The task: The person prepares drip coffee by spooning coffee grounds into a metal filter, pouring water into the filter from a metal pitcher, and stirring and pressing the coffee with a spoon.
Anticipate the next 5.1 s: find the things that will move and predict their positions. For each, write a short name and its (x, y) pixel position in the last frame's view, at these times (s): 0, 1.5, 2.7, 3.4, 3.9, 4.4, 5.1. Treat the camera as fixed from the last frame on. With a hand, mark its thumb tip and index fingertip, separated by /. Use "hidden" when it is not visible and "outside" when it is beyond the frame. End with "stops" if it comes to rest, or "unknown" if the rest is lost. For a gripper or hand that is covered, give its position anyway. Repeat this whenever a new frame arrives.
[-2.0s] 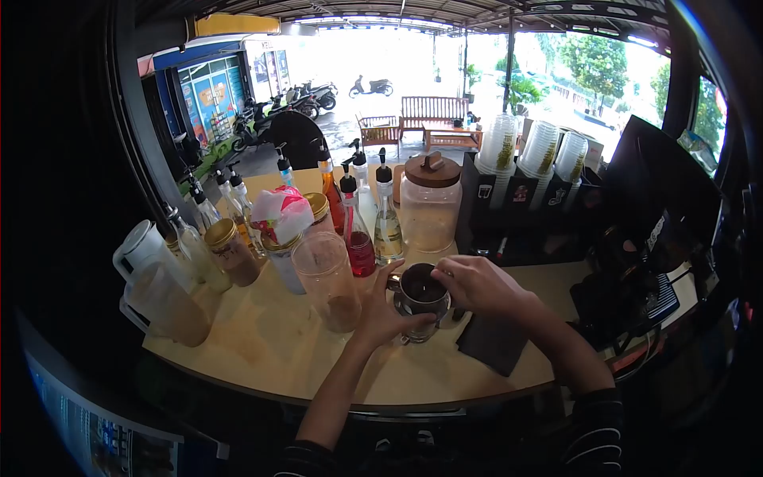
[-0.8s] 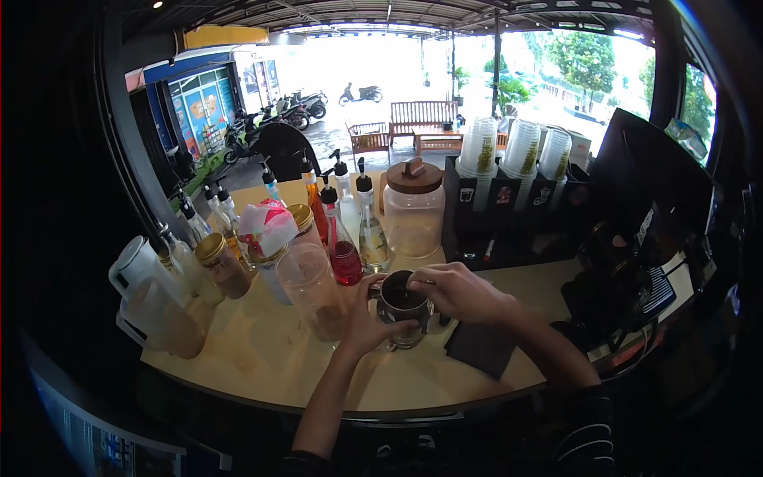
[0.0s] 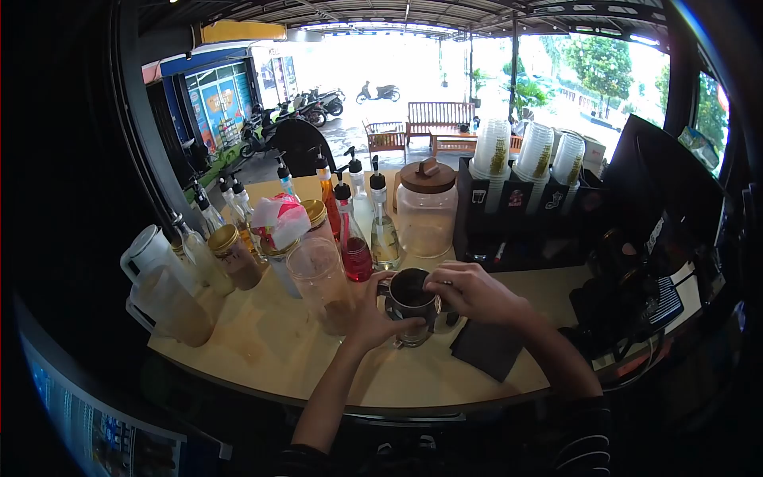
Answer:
small metal spoon: (428, 285) (416, 287) (412, 290) hidden hidden (417, 289) (415, 288)
right hand: (433, 289)/(427, 284) (430, 292)/(425, 287) (416, 287)/(417, 286) (404, 290)/(411, 282) (411, 294)/(415, 289) (417, 287)/(422, 288) (421, 284)/(422, 282)

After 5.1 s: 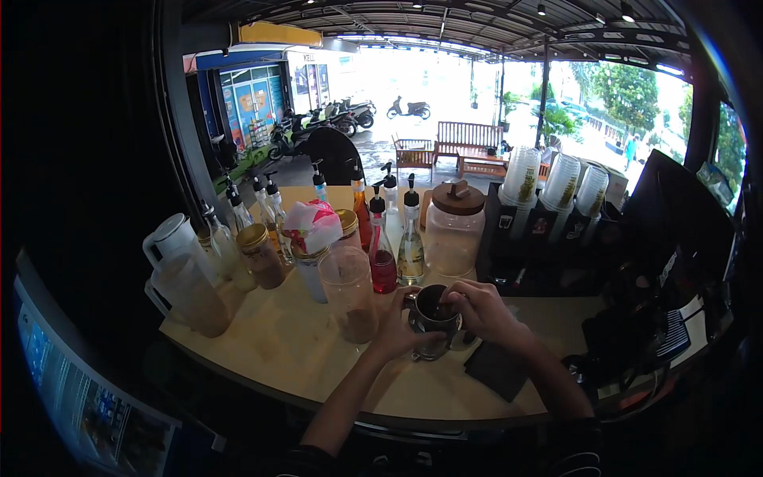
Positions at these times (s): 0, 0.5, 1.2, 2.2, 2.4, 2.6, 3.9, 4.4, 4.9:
metal drip coffee filter: (435, 309) (435, 310) (430, 313) (421, 307) (420, 306) (421, 306) (419, 296) (419, 292) (425, 294)
left hand: (442, 335)/(419, 290) (436, 334)/(396, 286) (435, 342)/(415, 272) (438, 335)/(417, 285) (436, 334)/(416, 287) (437, 333)/(415, 287) (423, 322)/(416, 272) (421, 317)/(419, 264) (422, 323)/(430, 268)

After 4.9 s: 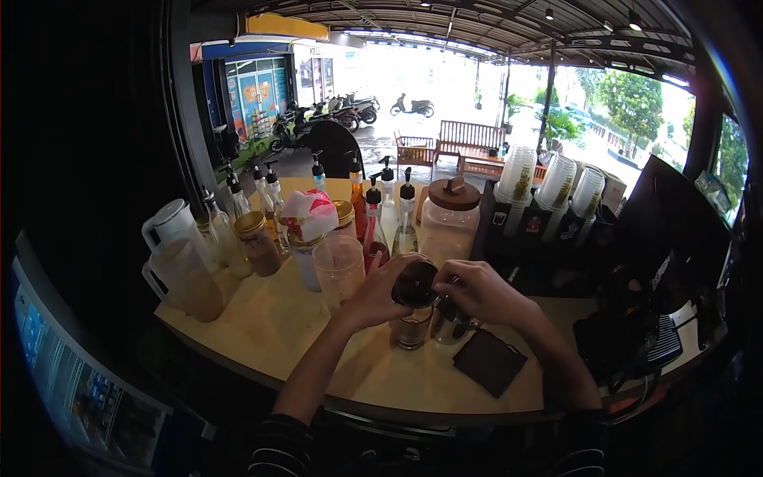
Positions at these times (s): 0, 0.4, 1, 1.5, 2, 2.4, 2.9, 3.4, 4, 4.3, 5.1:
small metal spoon: (430, 285) (431, 282) (423, 295) (424, 284) (419, 280) (415, 277) (425, 285) (434, 274) (428, 285) (418, 283) (392, 277)
stainless steel pitcher: (451, 322) (451, 322) (451, 322) (451, 322) (451, 322) (451, 322) (451, 322) (451, 322) (451, 322) (451, 322) (462, 307)
left hand: (412, 312)/(422, 258) (416, 315)/(422, 258) (418, 308)/(411, 256) (416, 315)/(422, 262) (417, 315)/(418, 263) (421, 310)/(409, 258) (418, 311)/(404, 259) (426, 313)/(404, 269) (419, 303)/(400, 260) (417, 295)/(415, 284) (388, 274)/(390, 273)
right hand: (441, 291)/(442, 287) (435, 290)/(441, 285) (432, 311)/(431, 306) (428, 286)/(431, 277) (413, 288)/(415, 281) (421, 266)/(420, 277) (436, 259)/(431, 274) (469, 244)/(455, 259) (444, 263)/(438, 274) (422, 289)/(424, 287) (484, 311)/(485, 318)

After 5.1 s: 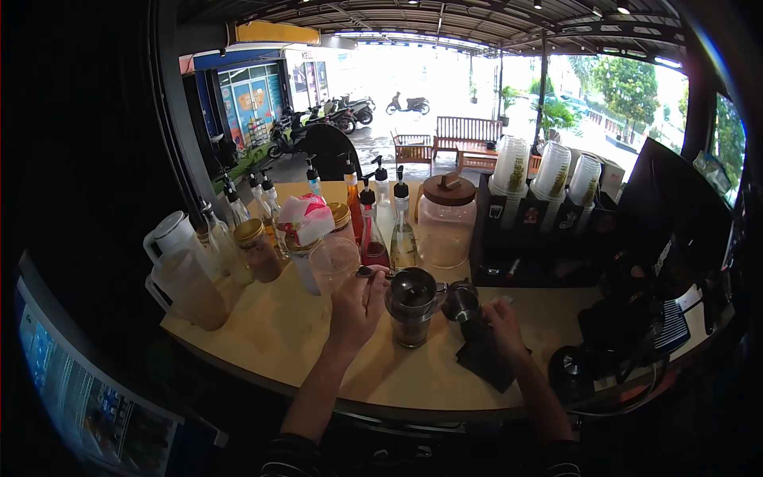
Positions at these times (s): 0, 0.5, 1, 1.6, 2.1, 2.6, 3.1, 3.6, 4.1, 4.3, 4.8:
small metal spoon: (386, 277) (380, 276) (379, 273) (377, 273) (375, 272) (374, 274) (385, 276) (387, 275) (400, 281) (402, 288) (403, 302)
stainless steel pitcher: (461, 303) (470, 272) (436, 257) (419, 251) (421, 250) (435, 248) (423, 252) (428, 252) (460, 268) (469, 282) (481, 307)
right hand: (484, 305)/(486, 313) (497, 257)/(508, 259) (452, 248)/(467, 240) (429, 246)/(446, 235) (430, 242)/(447, 232) (443, 238)/(459, 228) (434, 243)/(448, 232) (437, 245)/(455, 234) (480, 240)/(492, 245) (491, 254)/(502, 260) (502, 279)/(511, 284)

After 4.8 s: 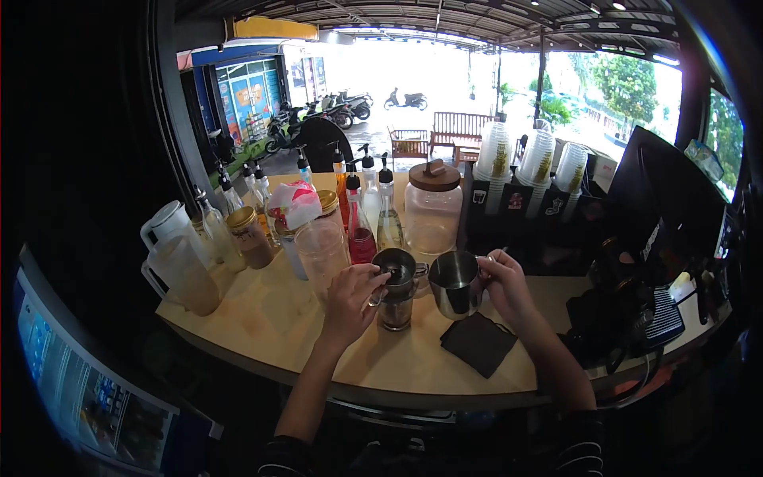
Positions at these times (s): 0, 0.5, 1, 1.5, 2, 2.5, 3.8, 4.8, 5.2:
stainless steel pitcher: (457, 284) (447, 308) (434, 334) (283, 333) (271, 308) (264, 306) (230, 269) (257, 292) (261, 295)
translucent plastic water jug: (185, 275) (185, 275) (185, 275) (185, 275) (185, 271) (190, 269) (207, 261) stops
left hand: (382, 293)/(385, 275) (399, 322)/(366, 286) (375, 330)/(350, 300) (223, 340)/(209, 325) (155, 269)/(161, 261) (151, 252)/(163, 244) (173, 228)/(187, 225) stops
right hand: (480, 258)/(490, 264) (471, 287)/(479, 293) (460, 311)/(467, 314) (300, 317)/(307, 323) (288, 295)/(293, 301) (281, 296)/(284, 302) (240, 254)/(246, 260) (271, 278)/(278, 287) (274, 280)/(282, 290)

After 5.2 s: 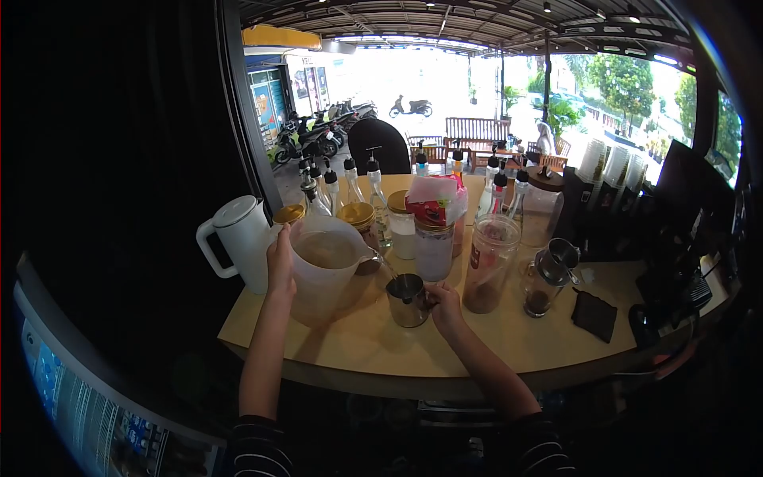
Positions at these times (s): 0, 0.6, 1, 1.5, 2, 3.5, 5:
stainless steel pitcher: (408, 301) (404, 296) (385, 286) (372, 280) (416, 301) (600, 234) (579, 275)
translucent plastic water jug: (324, 268) (323, 268) (311, 268) (295, 275) (285, 281) stops
left hand: (283, 225)/(298, 222) (283, 225)/(298, 222) (264, 235)/(280, 229) (237, 248)/(254, 241) (280, 293)/(260, 284) (573, 281)/(544, 244) (506, 301)/(484, 289)
right hand: (426, 283)/(438, 292) (423, 278)/(435, 284) (406, 263)/(418, 270) (392, 257)/(402, 264) (444, 284)/(455, 288) (607, 214)/(615, 218) (590, 260)/(598, 265)

